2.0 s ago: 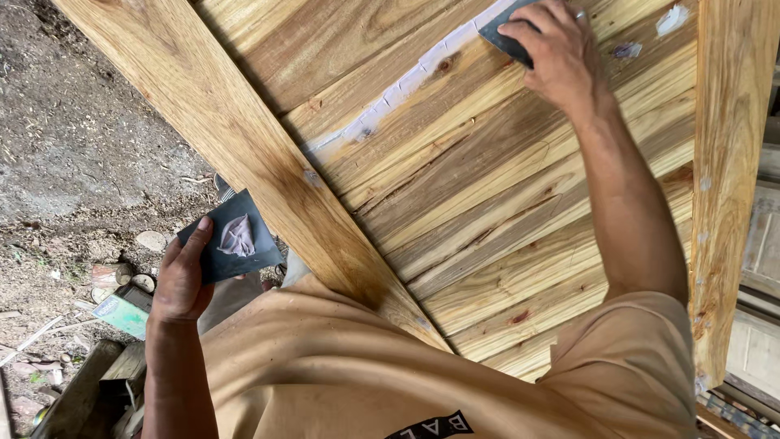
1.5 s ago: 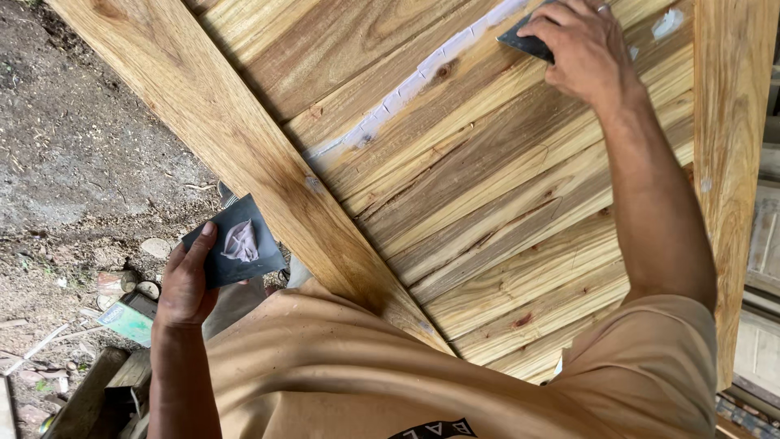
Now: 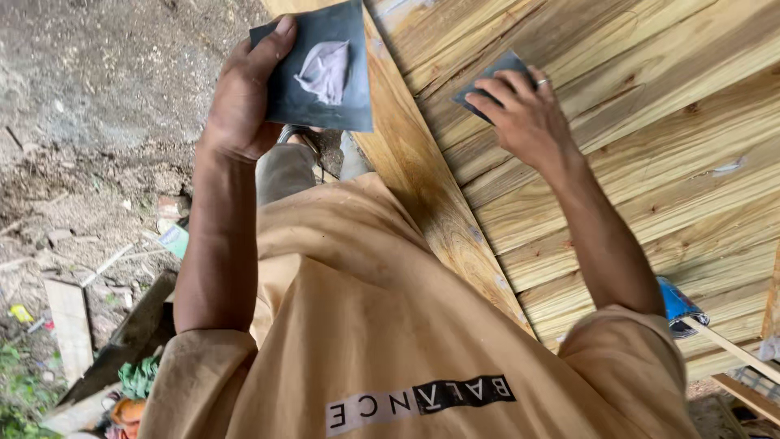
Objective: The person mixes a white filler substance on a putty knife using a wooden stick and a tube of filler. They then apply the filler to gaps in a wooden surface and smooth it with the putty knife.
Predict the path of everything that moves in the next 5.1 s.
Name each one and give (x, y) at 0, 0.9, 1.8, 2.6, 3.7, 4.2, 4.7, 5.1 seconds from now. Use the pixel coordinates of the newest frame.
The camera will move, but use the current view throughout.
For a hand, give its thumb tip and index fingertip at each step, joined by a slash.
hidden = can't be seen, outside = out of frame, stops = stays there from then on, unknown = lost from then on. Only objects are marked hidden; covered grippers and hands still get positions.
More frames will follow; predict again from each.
wide metal scraper with a blob of filler: (317, 69) (260, 121) (339, 88) (209, 110) (220, 117) (225, 120) (219, 120) (285, 116)
small dark metal putty knife: (495, 88) (438, 106) (456, 96) (412, 50) (401, 25) (422, 44) (444, 63) (460, 78)
left hand: (285, 19)/(310, 24) (230, 93)/(253, 100) (310, 65)/(333, 57) (154, 105)/(174, 90) (168, 108)/(190, 98) (178, 115)/(201, 108) (171, 115)/(194, 106) (248, 97)/(269, 103)
right hand: (496, 117)/(470, 95) (449, 100)/(438, 99) (461, 104)/(435, 95) (415, 83)/(392, 57) (418, 36)/(403, 30) unknown

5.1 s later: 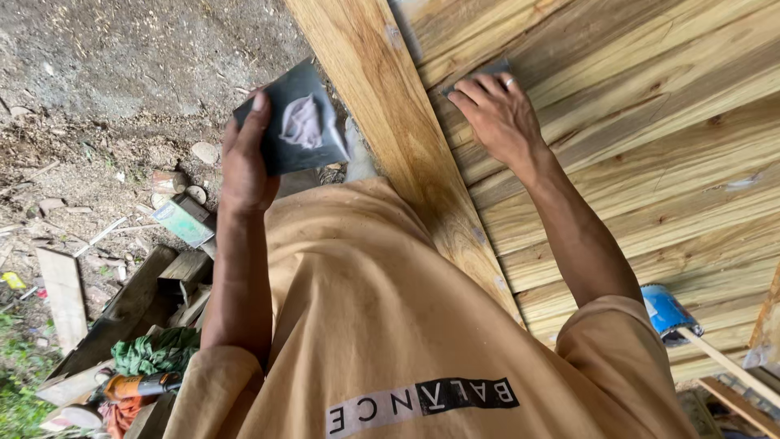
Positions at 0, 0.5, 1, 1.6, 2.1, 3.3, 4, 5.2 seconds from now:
wide metal scraper with a blob of filler: (294, 121) (313, 130) (316, 134) (375, 131) (332, 107) (323, 122) stops
small dark metal putty knife: (479, 82) (459, 92) (464, 96) (468, 124) (471, 84) (472, 100) (464, 67) (466, 53)
left hand: (254, 100)/(276, 106) (286, 107)/(303, 109) (286, 109)/(305, 108) (361, 99)/(375, 109) (294, 86)/(317, 88) (291, 99)/(307, 104) stops
right hand: (476, 117)/(454, 93) (459, 124)/(441, 102) (454, 121)/(441, 98) (472, 143)/(449, 138) (466, 110)/(446, 95) (466, 131)/(448, 108) (456, 97)/(442, 78) (452, 106)/(439, 74)

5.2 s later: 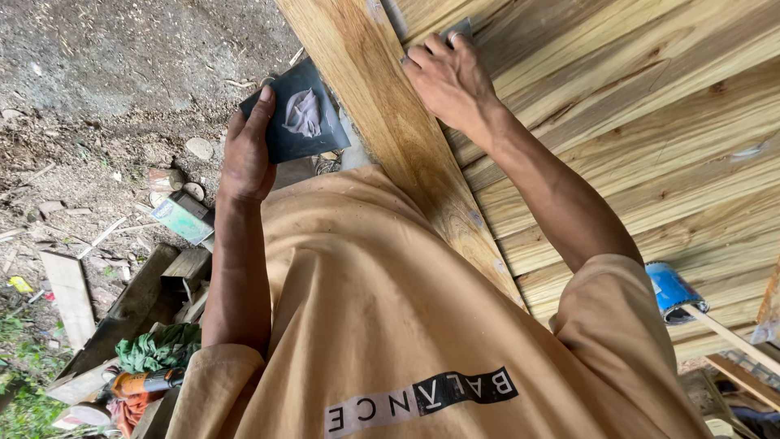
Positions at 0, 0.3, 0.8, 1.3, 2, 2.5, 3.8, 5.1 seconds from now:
wide metal scraper with a blob of filler: (296, 112) (292, 131) (293, 125) (292, 124) (308, 113) (341, 125) (326, 109) (311, 127)
small dark metal putty knife: (444, 40) (443, 70) (454, 76) (457, 78) (455, 66) (467, 75) (471, 96) (478, 69)
left hand: (264, 97)/(281, 100) (260, 102)/(277, 103) (262, 101)/(280, 103) (259, 102)/(276, 104) (281, 90)/(299, 93) (330, 99)/(345, 111) (307, 76)/(331, 86) (283, 103)/(299, 111)
right hand: (432, 95)/(417, 63) (451, 88)/(435, 64) (446, 108)/(429, 83) (448, 107)/(431, 83) (455, 109)/(427, 89) (463, 112)/(443, 81) (458, 122)/(440, 116) (472, 103)/(453, 86)

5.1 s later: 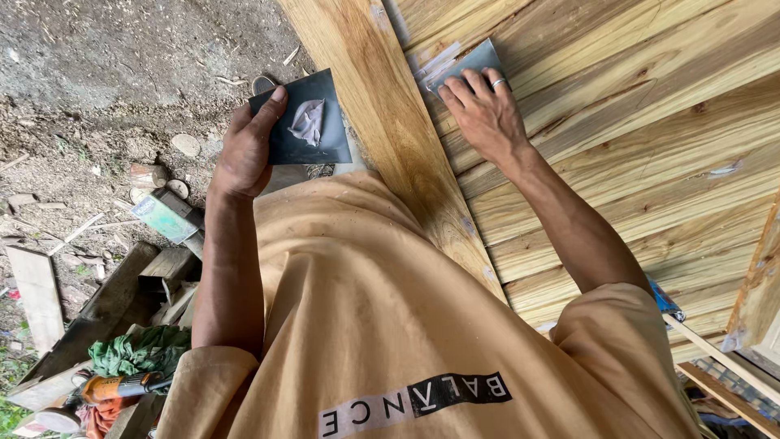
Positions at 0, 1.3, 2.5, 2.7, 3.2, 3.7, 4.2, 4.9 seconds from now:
wide metal scraper with a blob of filler: (303, 121) (302, 124) (329, 126) (364, 118) (358, 128) (359, 127) (355, 129) (352, 130)
small dark metal putty knife: (469, 71) (491, 60) (463, 100) (479, 100) (489, 92) (479, 94) (487, 125) (471, 75)
left hand: (275, 95)/(291, 105) (278, 95)/(295, 103) (315, 96)/(333, 104) (349, 91)/(358, 103) (348, 96)/(361, 106) (348, 99)/(360, 109) (343, 97)/(354, 107) (336, 95)/(346, 105)
right hand: (463, 104)/(445, 87) (489, 91)/(467, 79) (468, 144)/(448, 113) (473, 123)/(451, 97) (475, 141)/(465, 99) (473, 126)/(460, 92) (481, 151)/(466, 111) (460, 113)/(453, 73)

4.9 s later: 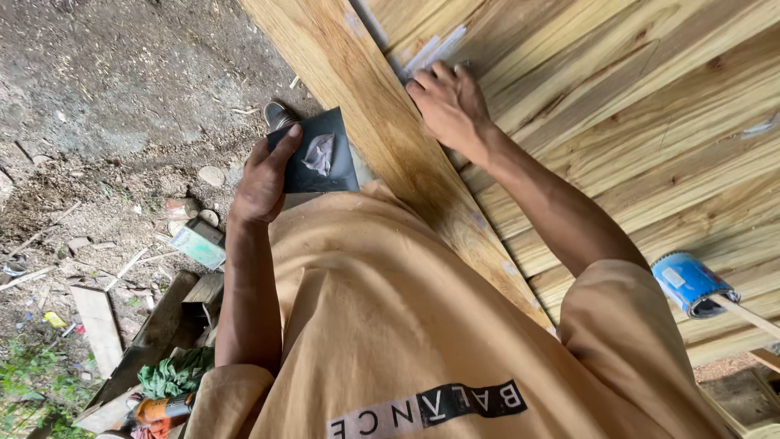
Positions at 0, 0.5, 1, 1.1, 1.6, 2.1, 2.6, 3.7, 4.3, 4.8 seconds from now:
wide metal scraper with a blob of filler: (316, 154) (311, 144) (319, 151) (315, 147) (320, 146) (325, 149) (325, 152) (310, 153) (373, 135) (294, 148)
small dark metal putty knife: (441, 77) (463, 114) (454, 111) (458, 117) (464, 126) hidden hidden (476, 62) (428, 130) (453, 69)
left hand: (292, 123)/(307, 129) (292, 122)/(308, 128) (300, 125)/(316, 130) (299, 124)/(315, 130) (303, 118)/(318, 122) (308, 123)/(322, 129) (307, 127)/(322, 132) (290, 127)/(309, 128) (352, 95)/(368, 96) (265, 126)/(285, 131)
right hand: (436, 116)/(422, 77) (465, 152)/(445, 128) (450, 139)/(430, 122) (456, 149)/(441, 133) (471, 142)/(449, 126) (462, 130)/(472, 139) (470, 132)/(478, 144) (473, 94)/(450, 74) (447, 159)/(422, 157) (451, 97)/(432, 86)

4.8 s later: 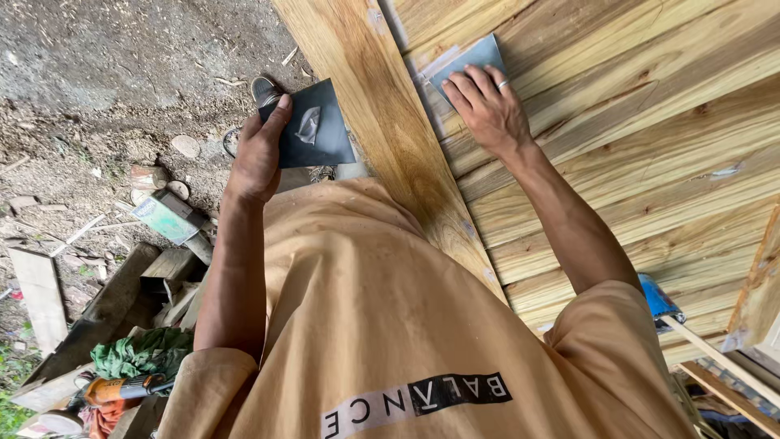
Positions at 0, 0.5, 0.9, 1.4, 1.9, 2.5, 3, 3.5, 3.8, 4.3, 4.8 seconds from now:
wide metal scraper with a blob of filler: (310, 126) (301, 128) (291, 125) (292, 126) (291, 122) (288, 120) (289, 124) (299, 130) (305, 131) (445, 138) (421, 232)
small dark metal putty knife: (469, 69) (508, 59) (512, 52) (521, 39) (537, 25) (544, 26) (568, 4) (540, 25) (521, 45) (506, 184) (493, 285)
left hand: (284, 99)/(302, 107) (274, 99)/(292, 108) (266, 98)/(285, 106) (267, 100)/(287, 110) (264, 97)/(284, 108) (263, 95)/(284, 109) (263, 99)/(283, 112) (278, 103)/(296, 113) (282, 108)/(298, 116) (423, 123)/(444, 104) (413, 215)/(445, 201)
right hand: (464, 97)/(448, 83) (497, 81)/(483, 63) (512, 82)/(496, 60) (514, 60)/(500, 46) (538, 51)/(520, 34) (541, 52)/(526, 40) (569, 35)/(552, 14) (541, 48)/(526, 38) (517, 71)/(503, 58) (501, 232)/(507, 217) (444, 302)/(463, 308)

